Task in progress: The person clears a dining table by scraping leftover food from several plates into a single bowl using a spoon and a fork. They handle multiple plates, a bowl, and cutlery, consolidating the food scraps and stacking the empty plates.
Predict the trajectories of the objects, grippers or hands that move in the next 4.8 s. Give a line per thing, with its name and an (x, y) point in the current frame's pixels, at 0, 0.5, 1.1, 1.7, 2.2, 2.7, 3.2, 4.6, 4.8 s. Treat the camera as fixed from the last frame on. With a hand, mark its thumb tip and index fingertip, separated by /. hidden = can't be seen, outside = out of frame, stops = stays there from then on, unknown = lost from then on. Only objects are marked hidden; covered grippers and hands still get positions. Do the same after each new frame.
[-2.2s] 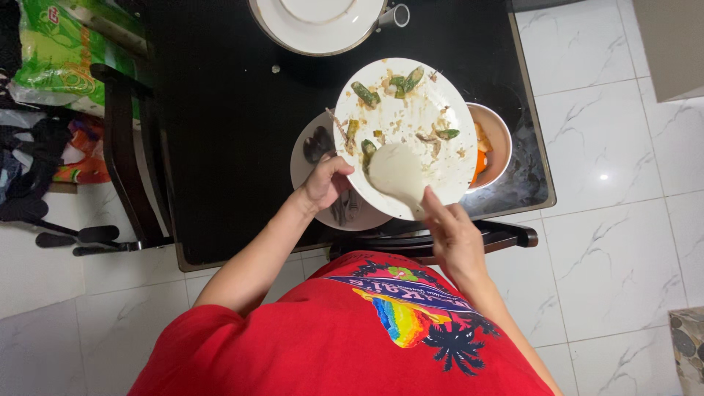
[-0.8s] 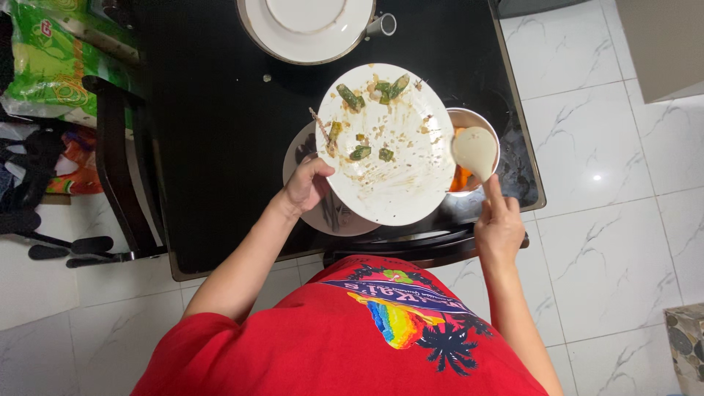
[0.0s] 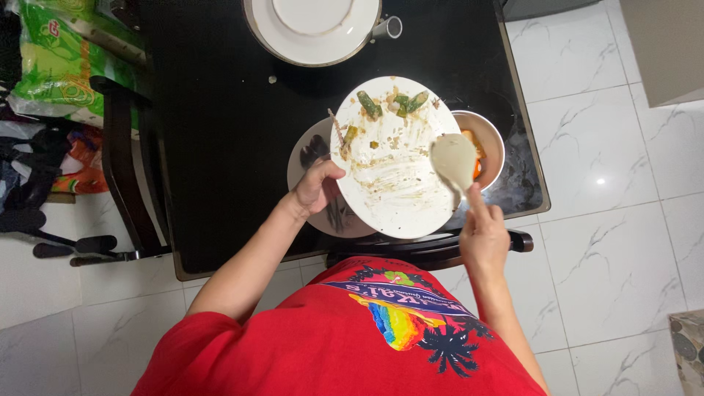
white dinner plate: (397, 157) (394, 150) (386, 154) (387, 162) (388, 152) (383, 142) (376, 94) (373, 145) (376, 161)
white plastic rice paddle: (456, 166) (395, 181) (454, 166) (448, 163) (479, 163) (486, 148) (465, 174) (439, 159) (463, 158)
left hand: (341, 170)/(362, 155) (338, 163)/(358, 150) (334, 162)/(354, 151) (332, 161)/(353, 155) (327, 164)/(357, 146) (329, 162)/(353, 146) (321, 128)/(344, 111) (311, 141)/(339, 131) (313, 139)/(340, 132)
right hand: (470, 215)/(472, 188) (425, 232)/(420, 203) (474, 218)/(473, 188) (467, 210)/(466, 180) (487, 209)/(491, 180) (499, 200)/(503, 169) (478, 223)/(481, 193) (466, 203)/(463, 181) (480, 205)/(481, 179)

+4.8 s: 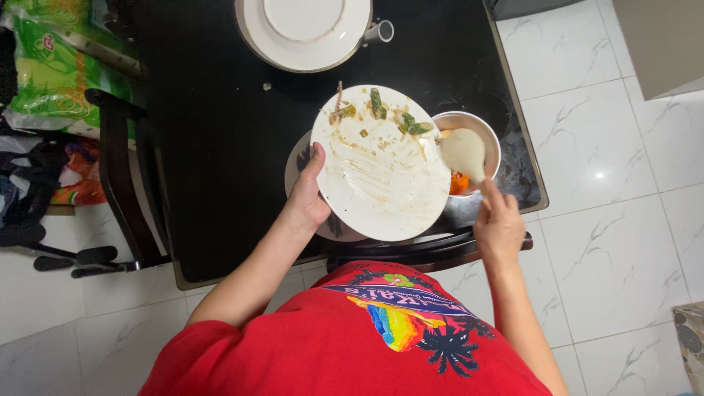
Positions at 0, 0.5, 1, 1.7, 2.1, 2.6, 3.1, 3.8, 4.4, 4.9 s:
white dinner plate: (381, 163) (403, 178) (388, 179) (386, 180) (391, 184) (397, 182) (400, 184) (395, 184) (398, 167) (387, 170)
white plastic rice paddle: (466, 158) (387, 116) (409, 134) (390, 118) (455, 139) (447, 147) (440, 143) (426, 144) (422, 156) (449, 159)
left hand: (318, 144)/(344, 136) (346, 145)/(374, 146) (332, 144)/(361, 146) (332, 142)/(360, 146) (336, 141)/(359, 147) (344, 141)/(366, 142) (350, 145)/(375, 147) (348, 141)/(374, 145) (351, 129)/(375, 132) (338, 135)/(363, 135)
right hand: (485, 205)/(485, 178) (417, 171)/(417, 138) (430, 181)/(432, 151) (412, 171)/(416, 141) (467, 181)/(472, 155) (467, 192)/(468, 166) (459, 186)/(459, 158) (449, 192)/(448, 166) (441, 211)/(445, 184) (463, 208)/(466, 180)

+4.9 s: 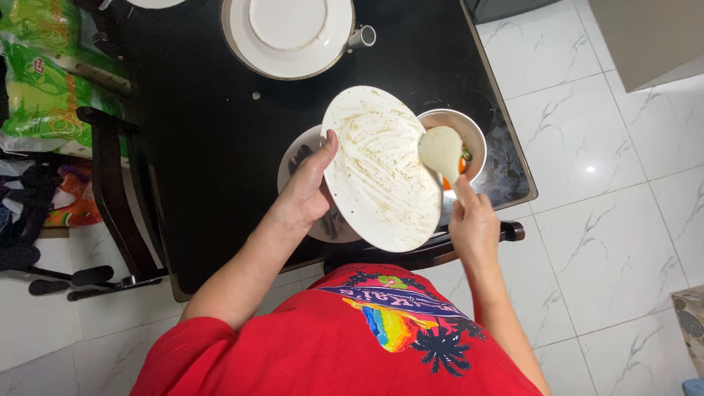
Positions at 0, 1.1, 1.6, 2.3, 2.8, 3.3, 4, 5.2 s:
white dinner plate: (382, 168) (286, 127) (163, 191) (175, 210) (300, 185) (373, 165) (369, 155) (369, 155)
white plastic rice paddle: (443, 156) (468, 159) stops
white bowl of food scraps: (452, 148) (452, 148) (452, 148) (452, 148) (452, 148) (452, 148) (452, 148) (326, 135)
bunch of spoons, forks and serving paddle: (307, 165) (307, 165) (357, 169) (352, 155) (355, 166) (371, 164) (364, 168) (364, 168)
left hand: (332, 134)/(357, 133) (231, 158)/(258, 131) (164, 219)/(175, 195) (196, 227)/(214, 205) (284, 199)/(304, 186) (339, 191)/(333, 199) (272, 128)/(271, 126) (213, 26)/(196, 22)
right hand: (459, 205)/(461, 177) (636, 150)/(635, 149) (374, 194)/(411, 169) (359, 186)/(385, 156) (379, 210)/(404, 159) (392, 205)/(409, 158) (557, 139)/(579, 128) (376, 137)/(375, 119)

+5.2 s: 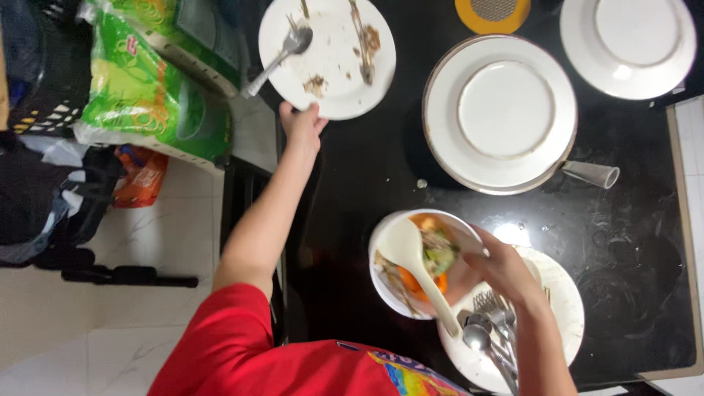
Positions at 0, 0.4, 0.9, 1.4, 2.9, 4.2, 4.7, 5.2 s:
white plastic rice paddle: (411, 259) (411, 259) (411, 259) hidden (430, 236) (418, 240) (365, 248) (389, 266)
white bowl of food scraps: (426, 264) (412, 276) (433, 287) stops
white dinner plate: (327, 51) (320, 139) (379, 225) (387, 254) (345, 274) (342, 289) (352, 273) (344, 275)
metal spoon and fork pair: (282, 55) (267, 144) (313, 226) (331, 280) (305, 297) (297, 309) (315, 297) (306, 301)
left hand: (317, 104)/(301, 97) (294, 200)/(279, 186) (340, 298)/(322, 269) (331, 299)/(334, 266) (314, 314)/(318, 284) (304, 325)/(310, 294) (321, 312)/(327, 292) (315, 316)/(321, 297)
right hand: (469, 259)/(468, 233) (444, 261)/(448, 232) (473, 246)/(444, 218) (473, 233)/(446, 217) (457, 295)/(460, 295) (444, 306)/(448, 304) (408, 325)/(409, 322) (427, 338)/(429, 333)

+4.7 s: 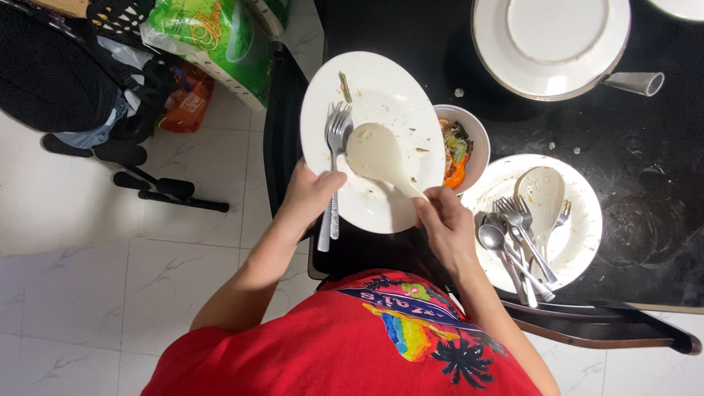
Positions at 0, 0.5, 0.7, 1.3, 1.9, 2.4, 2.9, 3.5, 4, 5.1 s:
white plastic rice paddle: (383, 158) (405, 179) (450, 157) (433, 154) (428, 155) (451, 147) (406, 167) (433, 173) (447, 168) (416, 133)
white dinner plate: (372, 142) (364, 144) (354, 149) (361, 158) (359, 143) (361, 144) (366, 142) (363, 137) (359, 133) (392, 174)
metal spoon and fork pair: (334, 163) (326, 166) (316, 170) (324, 177) (323, 163) (327, 167) (330, 166) (327, 161) (324, 159) (343, 181)
left hand: (339, 176)/(346, 162) (333, 179)/(340, 166) (323, 183)/(330, 167) (327, 190)/(333, 168) (327, 176)/(331, 162) (329, 178)/(332, 158) (334, 179)/(338, 163) (332, 174)/(337, 153) (329, 172)/(332, 150) (344, 189)/(358, 176)
right hand: (421, 204)/(422, 205) (439, 219)/(441, 219) (470, 200)/(474, 202) (456, 195)/(459, 197) (458, 200)/(461, 200) (462, 189)/(467, 193) (437, 212)/(439, 214) (459, 214)/(462, 217) (469, 215)/(471, 219) (446, 177)/(443, 179)

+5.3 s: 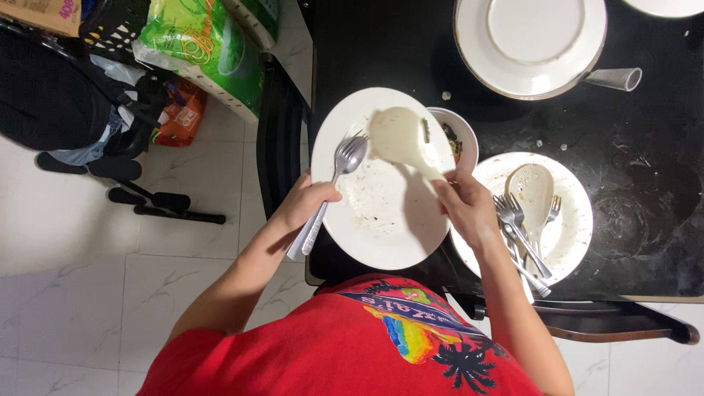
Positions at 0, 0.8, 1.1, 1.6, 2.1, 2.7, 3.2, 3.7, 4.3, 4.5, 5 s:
white plastic rice paddle: (404, 141) (452, 154) (452, 160) (439, 184) (458, 158) (522, 191) (516, 172) (610, 187) (536, 205) (533, 203) (509, 203)
bunch of spoons, forks and serving paddle: (525, 222) (525, 222) (525, 222) (525, 222) (525, 222) (529, 209) (532, 183) (613, 196) (555, 202) (549, 200) (544, 210)
white dinner plate: (383, 178) (359, 174) (349, 170) (323, 127) (325, 107) (427, 146) (476, 184) (549, 207) (544, 208) (534, 204) (536, 210)
metal spoon and fork pair: (333, 185) (312, 178) (299, 178) (265, 153) (267, 150) (370, 174) (430, 219) (501, 230) (488, 221) (472, 215) (487, 237)
left hand: (335, 193)/(349, 179) (313, 186)/(327, 179) (304, 183)/(316, 171) (269, 160)/(276, 157) (273, 156)/(282, 148) (373, 183)/(379, 168) (439, 229)/(432, 201) (507, 238)/(505, 235) (494, 227)/(479, 225) (479, 222)/(458, 227) (495, 232)/(475, 242)
right hand: (438, 182)/(436, 184) (469, 197)/(473, 199) (469, 196)/(474, 200) (470, 218)/(480, 207) (482, 206)/(488, 202) (504, 232)/(543, 215) (522, 214)/(558, 180) (604, 237)/(632, 193) (541, 241)/(583, 213) (527, 239)/(574, 212) (508, 240)/(559, 218)

